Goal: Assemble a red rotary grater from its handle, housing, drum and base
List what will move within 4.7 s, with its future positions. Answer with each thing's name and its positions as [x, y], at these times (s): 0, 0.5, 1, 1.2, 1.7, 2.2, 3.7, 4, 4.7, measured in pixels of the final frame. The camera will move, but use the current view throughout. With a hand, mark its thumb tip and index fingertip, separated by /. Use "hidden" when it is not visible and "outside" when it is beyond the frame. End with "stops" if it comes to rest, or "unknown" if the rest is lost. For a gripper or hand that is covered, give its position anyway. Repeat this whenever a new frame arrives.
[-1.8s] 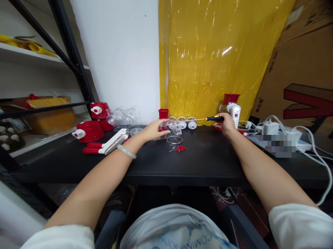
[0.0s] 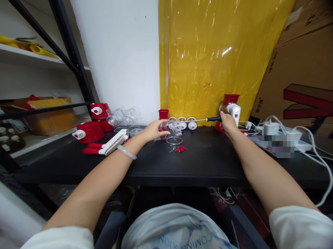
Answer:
black and yellow screwdriver: [206, 120] [205, 119] [203, 120] [204, 120] [208, 119] [211, 124] [201, 137] stops
red grater base: [89, 132] [89, 132] [89, 132] [89, 132] [89, 132] [89, 132] hidden [78, 125] [135, 113]
right hand: [220, 111]/[220, 117] [220, 111]/[219, 117] [221, 112]/[220, 117] [221, 112]/[221, 118] [226, 113]/[222, 117] [225, 116]/[221, 120] [217, 127]/[217, 129] [215, 128]/[216, 129] [169, 128]/[171, 114]

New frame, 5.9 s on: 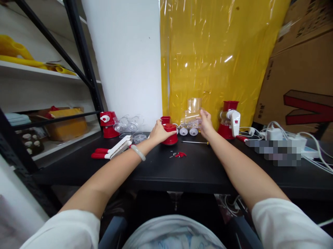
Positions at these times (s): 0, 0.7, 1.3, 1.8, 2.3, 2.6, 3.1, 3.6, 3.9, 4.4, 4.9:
clear plastic grater housing: [193, 116] [188, 117] [182, 120] [180, 124] [172, 121] stops
red grater base: [170, 135] [170, 139] [168, 143] stops
left hand: [176, 132]/[162, 121] [175, 138]/[166, 128] [178, 136]/[174, 119] [180, 142]/[168, 116] [173, 134]/[155, 112] [171, 134]/[155, 112] [170, 132]/[157, 113] [170, 137]/[162, 122] stops
right hand: [202, 110]/[201, 109] [198, 112]/[191, 116] [192, 114]/[178, 119] unknown

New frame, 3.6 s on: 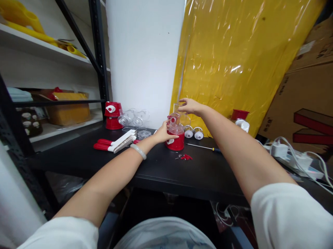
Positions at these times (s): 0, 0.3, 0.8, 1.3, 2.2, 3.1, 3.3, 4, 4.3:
right hand: [177, 111]/[178, 102] [176, 111]/[179, 104] [176, 112]/[181, 104] [176, 111]/[183, 105] [175, 102]/[186, 104] [169, 105]/[179, 104] [171, 105]/[181, 104] [175, 107]/[183, 105] [176, 107]/[184, 107]

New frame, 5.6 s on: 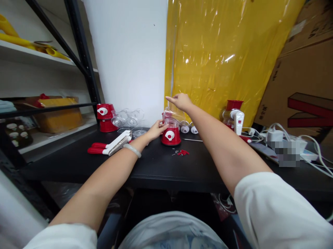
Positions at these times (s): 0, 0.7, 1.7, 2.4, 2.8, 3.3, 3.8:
metal grater drum: [194, 129] [194, 129] [194, 129] [192, 128] [195, 124] [193, 113] [190, 116]
left hand: [169, 125]/[166, 122] [169, 125]/[166, 121] [169, 129]/[166, 121] [168, 130]/[165, 121] [168, 130]/[164, 120] [168, 131]/[163, 113] [168, 131]/[163, 114]
right hand: [165, 97]/[173, 101] [165, 98]/[172, 102] [167, 101]/[172, 101] [189, 123]/[196, 125] [193, 119]/[202, 121] [195, 114]/[204, 110] [191, 115]/[197, 115]

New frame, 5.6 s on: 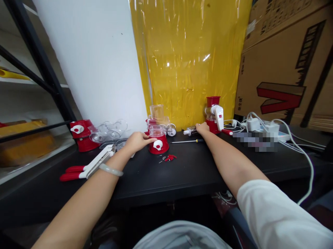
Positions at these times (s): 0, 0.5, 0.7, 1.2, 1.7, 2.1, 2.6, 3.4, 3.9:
metal grater drum: hidden [191, 131] [191, 131] [190, 131] [188, 122] [175, 122] [163, 123] [160, 122] [160, 123]
left hand: [155, 140]/[148, 146] [157, 139]/[147, 146] [157, 139]/[147, 146] [157, 140]/[148, 146] [157, 139]/[152, 129] [157, 140]/[145, 122] stops

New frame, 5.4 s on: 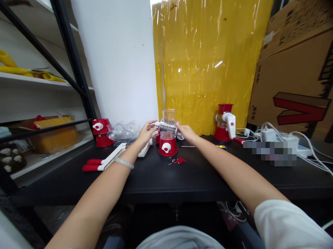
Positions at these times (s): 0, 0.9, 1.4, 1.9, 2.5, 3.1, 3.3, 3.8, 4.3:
white and red crank handle: [145, 148] [145, 148] [145, 150] [148, 137] stops
left hand: [157, 127]/[156, 122] [150, 137]/[148, 132] [152, 145]/[150, 137] [151, 131]/[147, 122] [153, 131]/[151, 123] [154, 128]/[154, 122] stops

